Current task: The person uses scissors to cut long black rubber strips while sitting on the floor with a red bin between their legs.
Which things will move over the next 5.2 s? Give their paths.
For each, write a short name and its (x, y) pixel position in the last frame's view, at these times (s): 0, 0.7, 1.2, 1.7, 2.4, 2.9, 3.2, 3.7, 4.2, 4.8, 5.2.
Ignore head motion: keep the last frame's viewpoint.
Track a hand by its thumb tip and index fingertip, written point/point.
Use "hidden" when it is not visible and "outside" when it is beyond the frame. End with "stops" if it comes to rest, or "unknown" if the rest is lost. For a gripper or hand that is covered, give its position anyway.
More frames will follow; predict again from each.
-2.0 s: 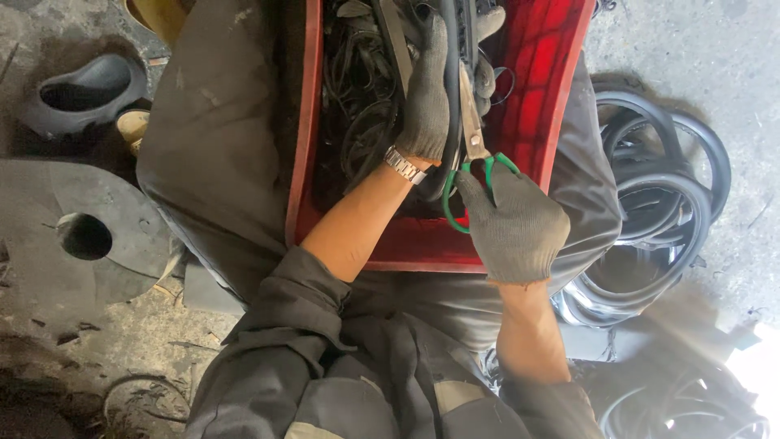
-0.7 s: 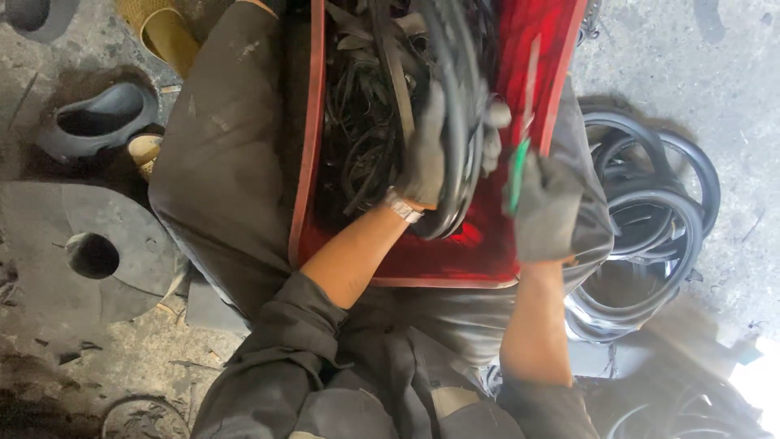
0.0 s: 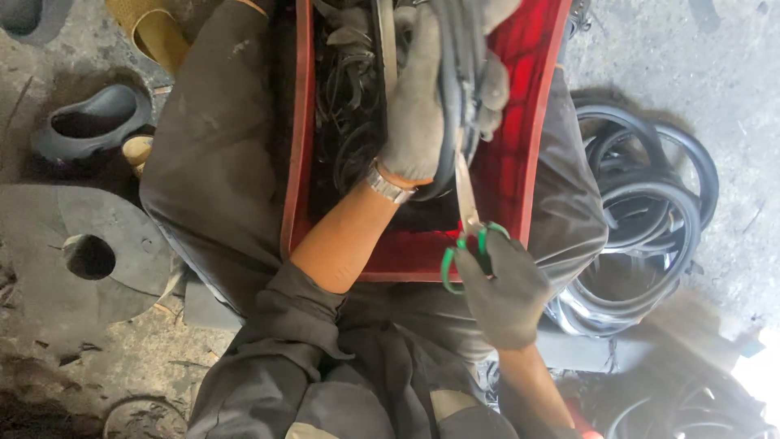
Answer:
green-handled scissors: (472, 223) (455, 194) (456, 188) (464, 172) (471, 200) (466, 184) (467, 179) (473, 161) (482, 142) (509, 99) (536, 127)
black rubber ring strip: (441, 76) (429, 87) (427, 89) (437, 89) (436, 91) (435, 92) (436, 93) (436, 92) (442, 93) (457, 91) (452, 94)
left hand: (417, 6)/(481, 68) (415, 26)/(472, 40) (414, 28)/(472, 56) (422, 43)/(477, 92) (429, 49)/(489, 44) (431, 54)/(491, 50) (435, 60)/(489, 58) (437, 60)/(492, 57) (441, 68)/(484, 90) (463, 75)/(498, 86) (434, 74)/(508, 108)
right hand: (463, 250)/(481, 235) (441, 219)/(464, 211) (441, 214)/(465, 210) (450, 200)/(474, 199) (464, 225)/(482, 214) (450, 210)/(474, 203) (450, 205)/(475, 200) (457, 190)/(486, 187) (466, 175)/(496, 171) (507, 134)/(525, 134) (535, 152)/(544, 152)

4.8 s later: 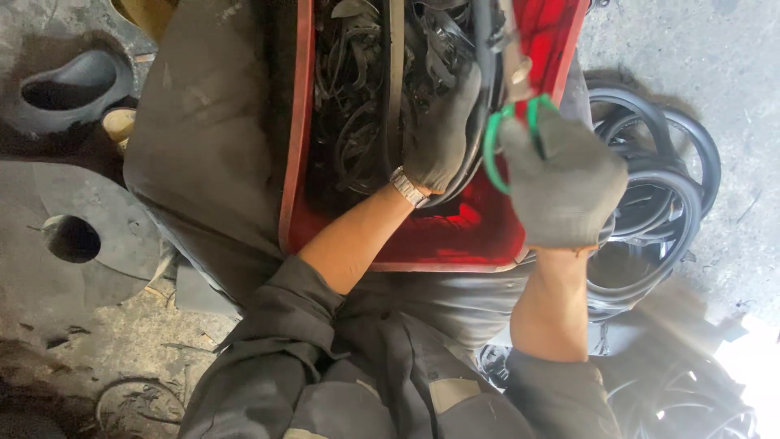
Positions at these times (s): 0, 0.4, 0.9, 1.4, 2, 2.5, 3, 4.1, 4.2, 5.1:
green-handled scissors: (517, 83) (542, 113) (508, 215) (474, 202) (475, 192) (475, 180) (476, 169) (472, 148) (472, 146) (523, 141)
black rubber ring strip: (461, 76) (457, 78) (444, 77) (440, 78) (440, 78) (441, 78) (439, 84) (438, 84) (439, 82) (481, 127)
left hand: (468, 58)/(503, 71) (439, 57)/(515, 93) outside/(484, 54) (432, 3)/(481, 66) outside/(484, 72) (423, 2)/(481, 74) (450, 27)/(480, 80) (424, 21)/(488, 19) (426, 24)/(491, 20) (475, 82)/(512, 90)
right hand: (515, 120)/(533, 120) (540, 139)/(549, 140) (506, 242)/(512, 222) (461, 228)/(489, 214) (459, 215)/(486, 202) (461, 209)/(491, 196) (462, 202)/(495, 186) (455, 184)/(490, 183) (457, 179)/(490, 178) (523, 148)/(510, 139)

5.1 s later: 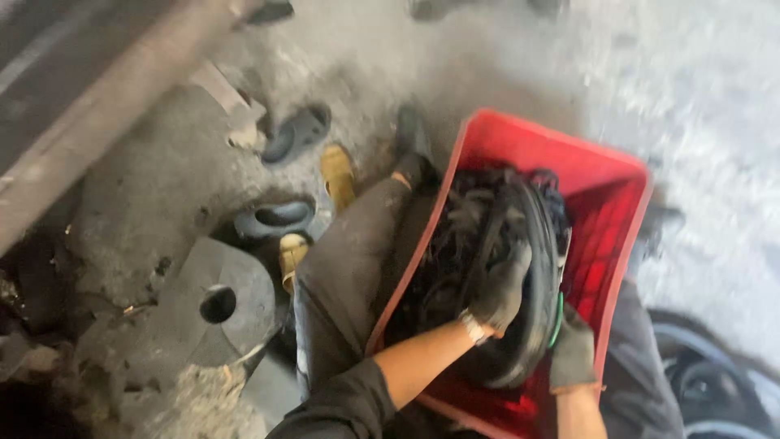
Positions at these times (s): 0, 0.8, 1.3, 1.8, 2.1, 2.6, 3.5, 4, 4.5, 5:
green-handled scissors: (559, 305) (515, 282) (518, 251) (513, 248) (513, 250) (512, 248) (512, 249) (514, 244) (507, 237) (508, 248)
black rubber ring strip: (522, 278) (420, 273) (401, 275) (410, 272) (412, 272) (416, 272) (417, 274) (420, 271) stops
left hand: (521, 247)/(548, 259) (422, 238)/(427, 239) (438, 191)/(420, 173) (459, 192)/(438, 188) (461, 194)/(439, 189) (462, 195)/(438, 193) (462, 199)/(444, 193) (464, 193)/(447, 187) (463, 189)/(446, 181) (459, 194)/(440, 188)
right hand: (559, 311)/(549, 301) (519, 305)/(522, 299) (517, 267)/(535, 256) (515, 262)/(530, 251) (515, 264)/(529, 252) (514, 261)/(530, 247) (516, 262)/(533, 252) (515, 257)/(538, 250) (515, 251)/(530, 246) (508, 262)/(522, 256)

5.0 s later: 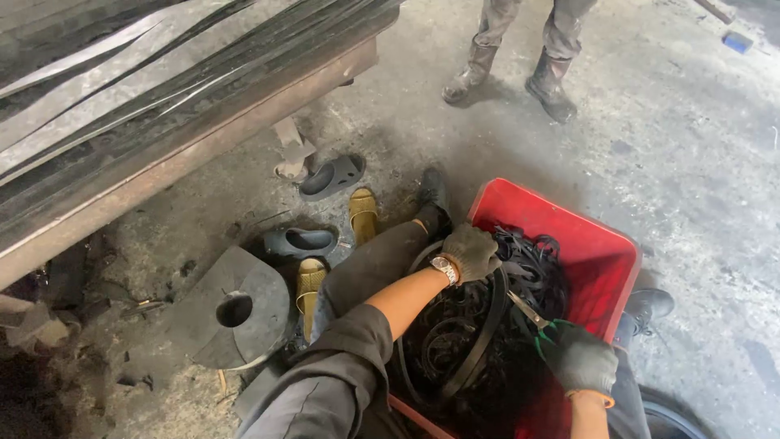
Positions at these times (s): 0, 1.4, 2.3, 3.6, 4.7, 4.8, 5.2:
green-handled scissors: (540, 323) (538, 337) (541, 328) (530, 323) stops
left hand: (499, 263)/(482, 256) (496, 276)/(480, 269) (498, 271)/(482, 263) (398, 286)/(408, 293) (436, 295)/(456, 303) (432, 294)/(456, 305) (417, 285)/(449, 304)

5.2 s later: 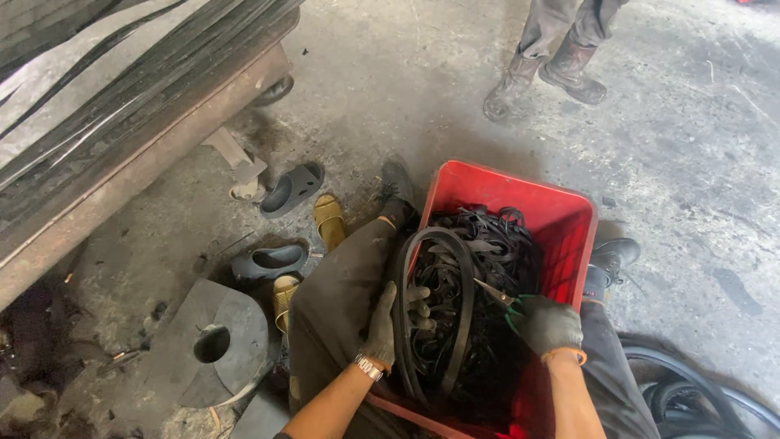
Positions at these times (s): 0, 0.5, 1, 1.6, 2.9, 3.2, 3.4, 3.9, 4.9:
green-handled scissors: (506, 300) (505, 297) (525, 311) (523, 355) (510, 365) (501, 345) (495, 342) (524, 372) (498, 345)
black rubber ring strip: (434, 317) (436, 302) (467, 294) (475, 268) (478, 272) (470, 262) (467, 259) (455, 307) (441, 303)
left hand: (390, 282)/(425, 295) (392, 259)/(435, 263) (455, 249)/(502, 259) (468, 248)/(516, 269) (470, 246)/(517, 253) (465, 245)/(504, 249) (458, 236)/(489, 246) (442, 255)/(478, 271) (429, 252)/(438, 242)
right hand: (510, 314)/(521, 308) (508, 311)/(519, 307) (522, 327)/(536, 326) (519, 382)/(529, 362) (500, 387)/(530, 376) (495, 372)/(523, 360) (498, 388)/(501, 362) (513, 386)/(511, 371) (503, 363)/(505, 360)

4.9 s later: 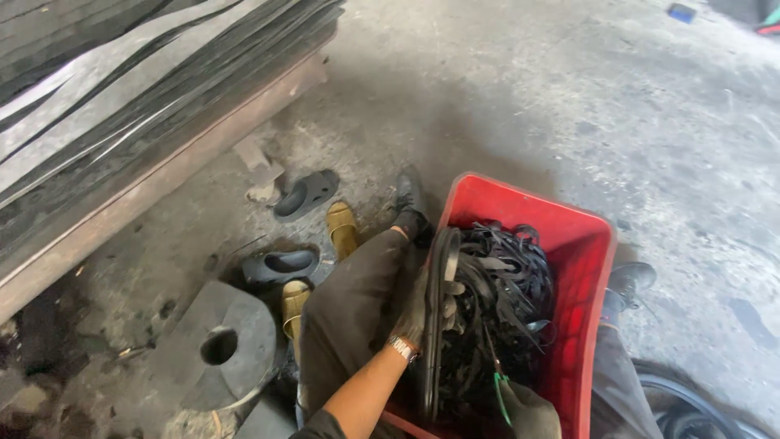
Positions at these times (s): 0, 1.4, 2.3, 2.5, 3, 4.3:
black rubber ring strip: (441, 322) (438, 328) (439, 324) (439, 325) (449, 325) (465, 322)
left hand: (430, 268)/(440, 257) (444, 278)/(436, 251) (435, 268)/(449, 268) (429, 267)/(457, 276) (436, 262)/(470, 282) (448, 253)/(501, 261)

